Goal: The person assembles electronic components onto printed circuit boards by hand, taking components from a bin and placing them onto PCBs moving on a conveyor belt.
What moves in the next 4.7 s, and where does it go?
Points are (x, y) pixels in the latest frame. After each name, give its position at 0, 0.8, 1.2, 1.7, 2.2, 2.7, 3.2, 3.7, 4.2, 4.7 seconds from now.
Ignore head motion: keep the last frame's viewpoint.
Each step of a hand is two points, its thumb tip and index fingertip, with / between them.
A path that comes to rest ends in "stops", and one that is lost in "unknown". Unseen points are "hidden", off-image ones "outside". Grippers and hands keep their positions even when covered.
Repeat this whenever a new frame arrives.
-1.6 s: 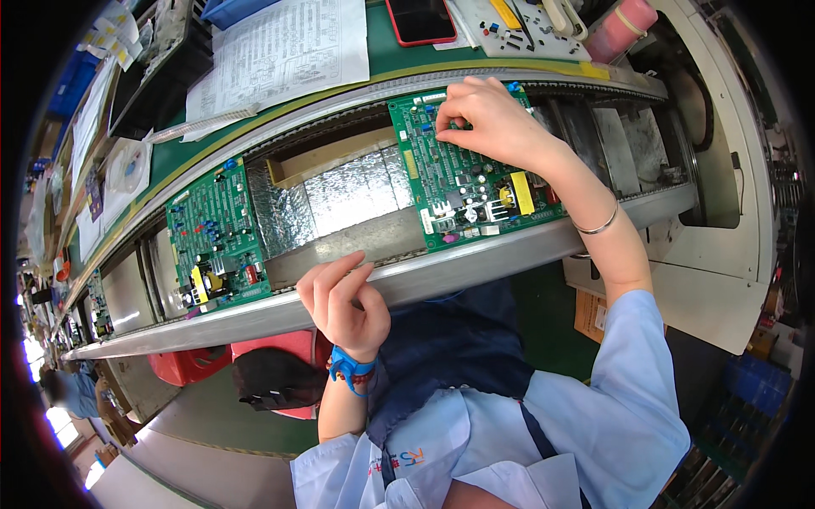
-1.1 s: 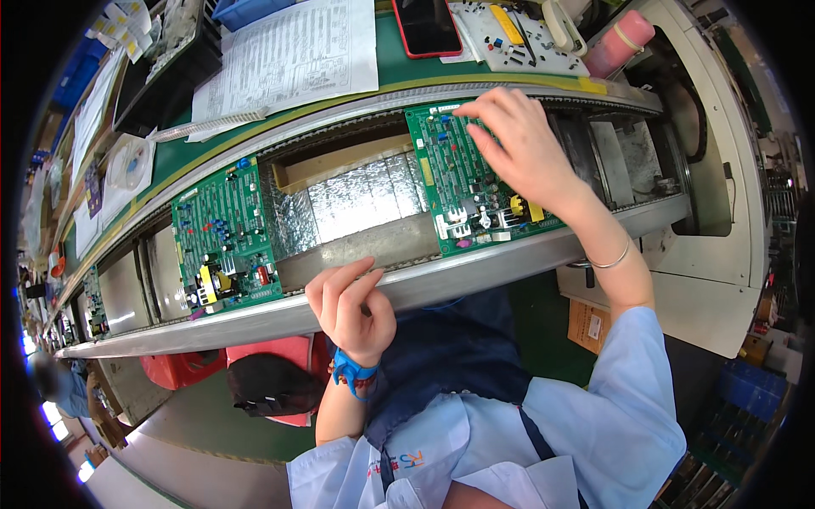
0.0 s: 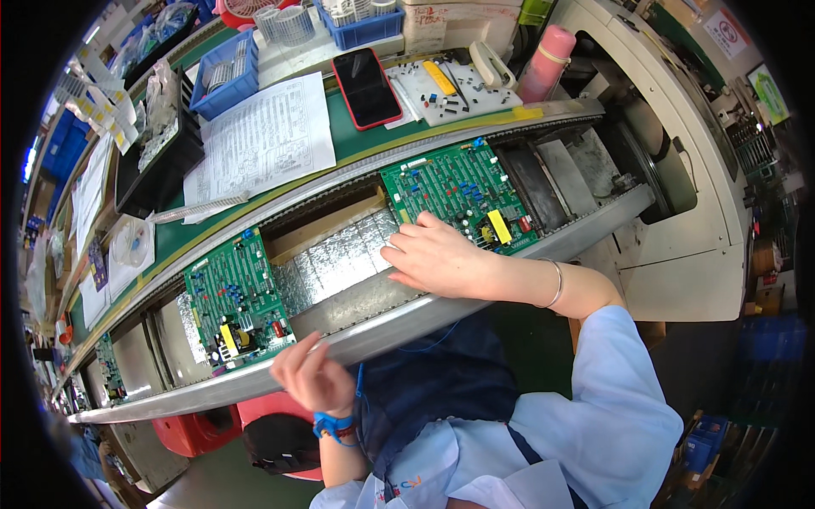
green circuit board with yellow transformer: (458, 200) (551, 170) (567, 165) stops
green circuit board with yellow transformer: (236, 303) (239, 297) (281, 278) (341, 252) (378, 239) stops
left hand: (313, 352)/(319, 343) (186, 361)/(185, 348) (221, 346)/(220, 331) (300, 331)/(283, 312) (307, 341)/(289, 322) (346, 359)/(342, 346) (353, 348)/(353, 335) (376, 341)/(372, 324) (420, 334)/(420, 314) (452, 312)/(448, 287)
right hand: (394, 277)/(395, 259) (499, 218)/(506, 204) (467, 148)/(466, 136) (429, 170)/(430, 168) (338, 303)/(325, 301) (347, 294)/(334, 288) (401, 254)/(399, 247) (447, 228)/(443, 224) (487, 216)/(483, 210) (511, 212)/(509, 199)

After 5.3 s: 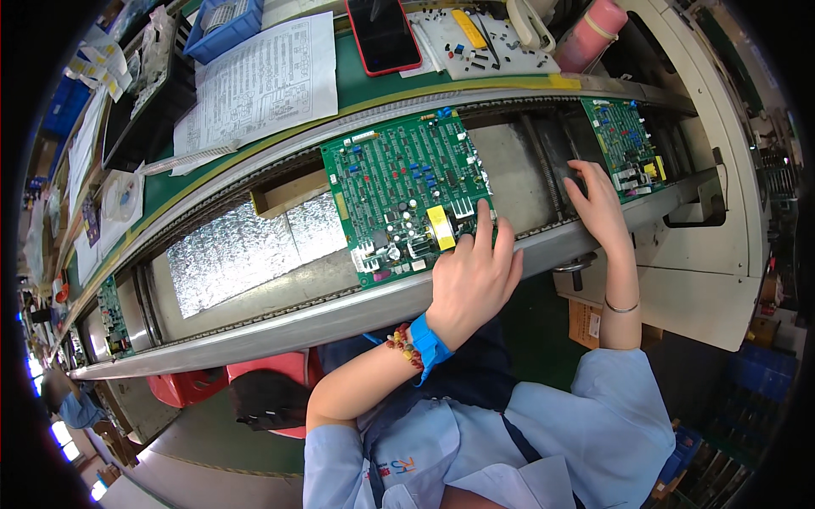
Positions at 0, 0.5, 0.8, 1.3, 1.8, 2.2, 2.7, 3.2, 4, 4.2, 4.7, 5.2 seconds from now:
green circuit board with yellow transformer: (624, 148) (627, 146) (624, 142) (642, 142) (659, 140) (652, 143) (652, 143) (652, 143) hidden hidden hidden hidden
green circuit board with yellow transformer: (410, 195) (410, 195) (410, 195) (410, 195) (410, 195) (410, 195) (446, 185) (395, 199) (324, 218) (332, 207) stops
left hand: (510, 251)/(498, 223) (514, 259)/(500, 227) (511, 261)/(506, 226) (397, 310)/(411, 293) (376, 293)/(379, 270) (399, 293)/(391, 247) (402, 285)/(397, 233) (347, 299)/(344, 262) (307, 277)/(314, 244) (314, 268)/(321, 235) (211, 194)/(222, 165) (222, 195)/(233, 174)
right hand: (569, 182)/(573, 165) (582, 177)/(594, 161) (587, 173)/(598, 159) (617, 158)/(625, 151) (635, 154)/(645, 149) (604, 132)/(604, 125) (534, 177)/(524, 174) (489, 183)/(488, 186) (433, 195)/(432, 200) (442, 173)/(437, 177) (427, 188)/(407, 184) (429, 207)/(398, 204)

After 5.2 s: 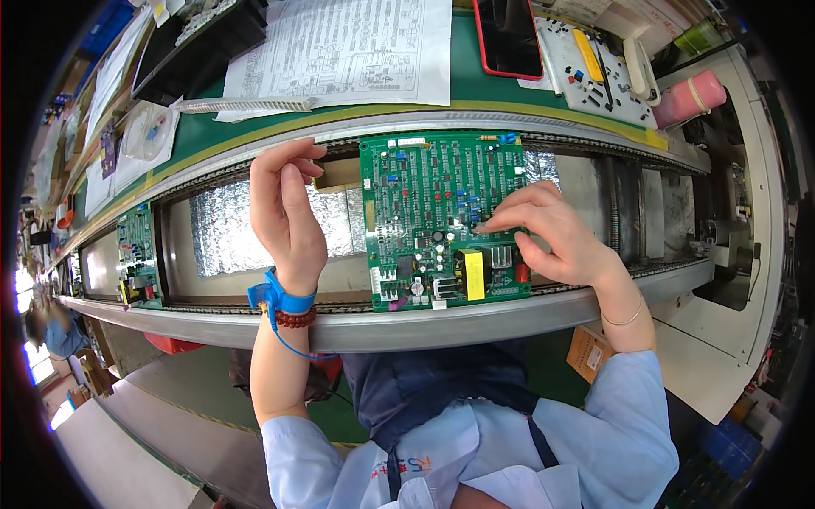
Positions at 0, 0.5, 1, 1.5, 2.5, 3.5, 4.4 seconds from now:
left hand: (289, 166)/(308, 142) (281, 164)/(301, 141) (279, 160)/(299, 138) (276, 160)/(297, 138) (278, 159)/(299, 138) (280, 159)/(302, 138) (273, 160)/(296, 137)
right hand: (522, 237)/(495, 227) (537, 210)/(518, 201) (549, 191)/(535, 173) (563, 171)/(557, 139) (547, 191)/(535, 153) (551, 194)/(538, 177) (554, 189)/(546, 175)

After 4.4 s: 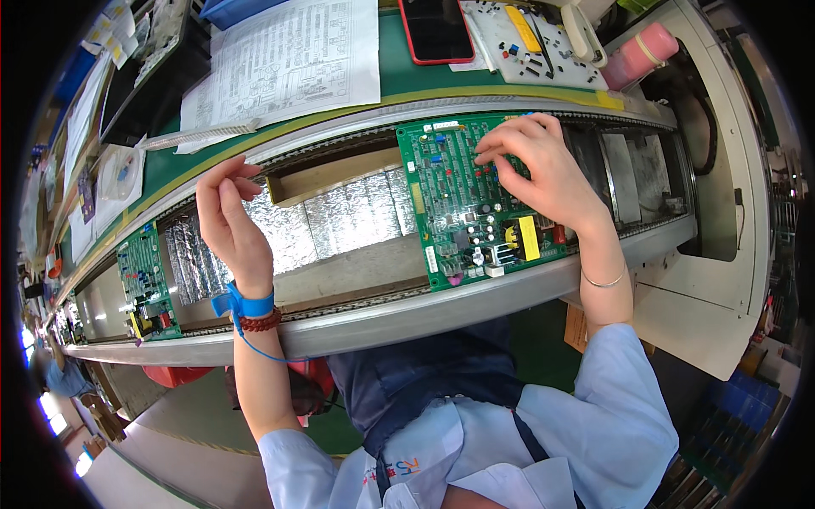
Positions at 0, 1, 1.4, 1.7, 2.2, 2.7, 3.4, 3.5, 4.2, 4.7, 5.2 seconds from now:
green circuit board with yellow transformer: (486, 199) (486, 199) (486, 199) (486, 199) (486, 199) (523, 181) (610, 172) (628, 171) (665, 173) (678, 174) (696, 172)
right hand: (499, 163)/(488, 151) (492, 159)/(489, 139) (482, 166)/(476, 146) (488, 150)/(483, 138) (503, 118)/(500, 100) (453, 252)/(442, 226) (555, 220)/(557, 200) (574, 213)/(581, 195) (608, 200)/(617, 181) (621, 198)/(631, 180) (642, 188)/(653, 172)

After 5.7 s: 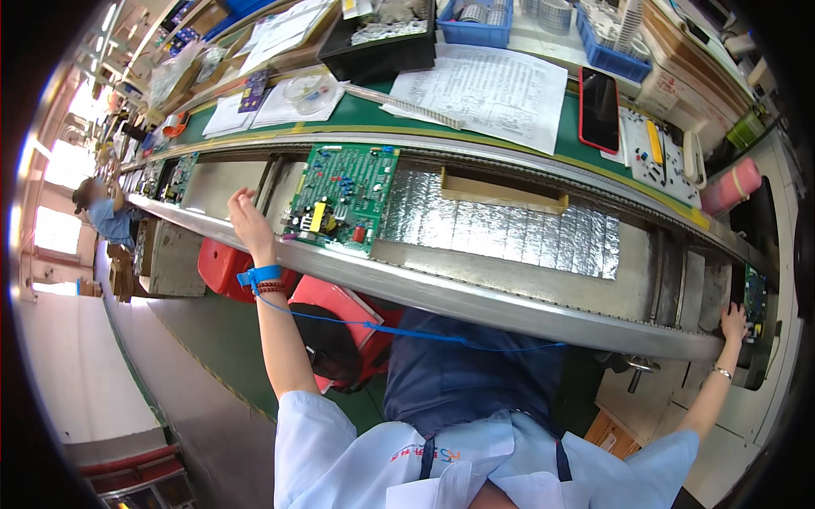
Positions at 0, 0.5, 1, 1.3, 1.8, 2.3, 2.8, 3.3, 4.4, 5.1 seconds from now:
green circuit board with yellow transformer: (341, 195) (381, 199) (505, 222) (524, 227) (524, 227) (524, 227) (524, 227) (539, 235) (546, 237) (546, 237)
small white connector: hidden hidden hidden hidden hidden (586, 209) (583, 234) (599, 244) (554, 218) (569, 223)
left hand: (240, 196)/(244, 188) (288, 179)/(311, 184) (416, 203)/(436, 205) (406, 237)/(416, 224) (443, 321)/(458, 307) (459, 315)/(471, 299) (474, 332)/(490, 315) (489, 329)/(504, 306) (499, 330)/(517, 316) (429, 267)/(441, 256)
right hand: (723, 309)/(733, 302) (712, 259)/(719, 243) (506, 267)/(502, 245) (488, 265)/(492, 260) (504, 256)/(503, 243) (591, 211)/(597, 208) (599, 237)/(597, 238) (603, 245)/(603, 256) (559, 226)/(556, 214) (574, 228)/(575, 224)

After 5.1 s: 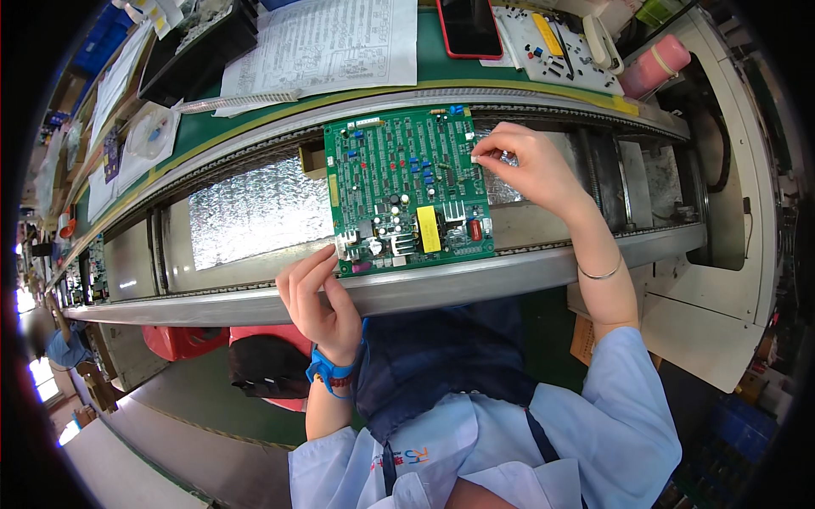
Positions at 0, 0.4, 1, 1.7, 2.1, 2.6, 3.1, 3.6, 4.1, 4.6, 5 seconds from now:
green circuit board with yellow transformer: (407, 190) (407, 190) (407, 190) (407, 190) (407, 190) (407, 190) (407, 190) (472, 186) (393, 192) (371, 193) (378, 192)
small yellow component: hidden hidden (458, 150) (520, 168) (523, 178) (526, 179) (534, 180) hidden hidden hidden hidden
left hand: (324, 277)/(331, 259) (327, 274)/(333, 258) (333, 273)/(337, 258) (333, 276)/(338, 261) (328, 275)/(335, 262) (327, 274)/(334, 261) (328, 275)/(335, 261) (348, 301)/(356, 290) (439, 305)/(445, 280) (420, 293)/(423, 270) (468, 292)/(472, 260)
right hand: (481, 162)/(481, 157) (493, 161)/(492, 151) (467, 155)/(468, 147) (529, 177)/(523, 167) (534, 183)/(529, 174) (538, 183)/(534, 176) (553, 174)/(548, 162) (555, 187)/(545, 180) (483, 217)/(476, 191) (437, 212)/(456, 191) (445, 210)/(462, 189)

